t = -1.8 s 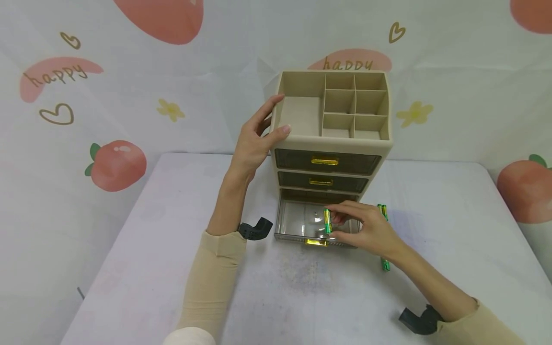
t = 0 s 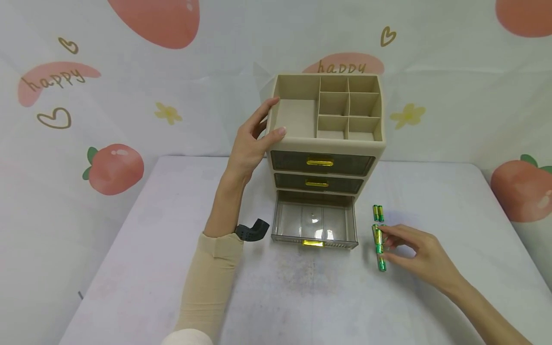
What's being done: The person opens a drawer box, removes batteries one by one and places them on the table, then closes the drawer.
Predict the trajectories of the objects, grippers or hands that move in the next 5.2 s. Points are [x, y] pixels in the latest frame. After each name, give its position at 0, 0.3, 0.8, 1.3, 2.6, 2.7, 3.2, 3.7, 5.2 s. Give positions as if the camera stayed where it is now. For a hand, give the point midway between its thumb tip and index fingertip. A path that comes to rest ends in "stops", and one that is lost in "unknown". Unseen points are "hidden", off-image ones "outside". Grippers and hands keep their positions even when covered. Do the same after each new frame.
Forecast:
green and gold battery: [379, 241] [385, 245] [390, 252] [391, 258] [385, 257] stops
right hand: [380, 247] [387, 251] [392, 258] [394, 262] [392, 262] [392, 262] [388, 259] [373, 256] [329, 257]

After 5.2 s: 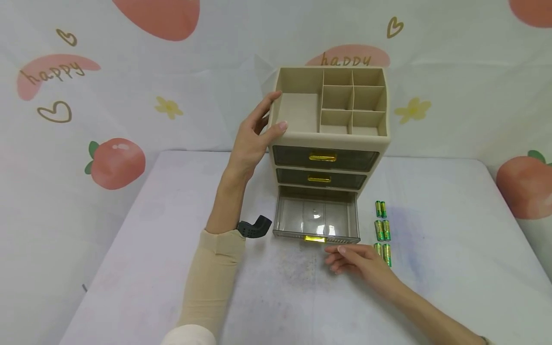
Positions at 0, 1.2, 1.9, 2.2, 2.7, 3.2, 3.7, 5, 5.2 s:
clear drawer with gold handle: [317, 219] [317, 218] [317, 213] [318, 210] [317, 206] [317, 202] [316, 199] [316, 193] [316, 194]
right hand: [331, 253] [312, 243] [313, 234] [315, 229] [315, 220] [314, 213] [314, 207] [315, 198] [315, 198]

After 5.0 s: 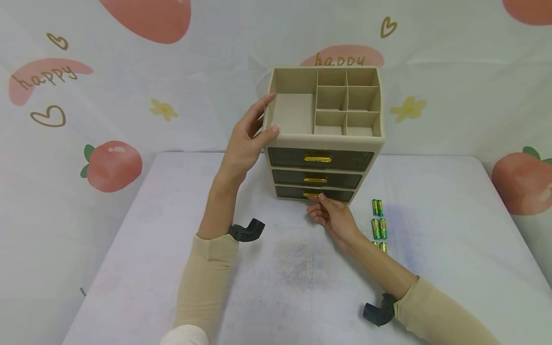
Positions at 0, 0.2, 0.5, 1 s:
left hand: [274, 110] [273, 112] [272, 113] [266, 119]
right hand: [312, 198] [312, 198] [312, 198] [321, 206]

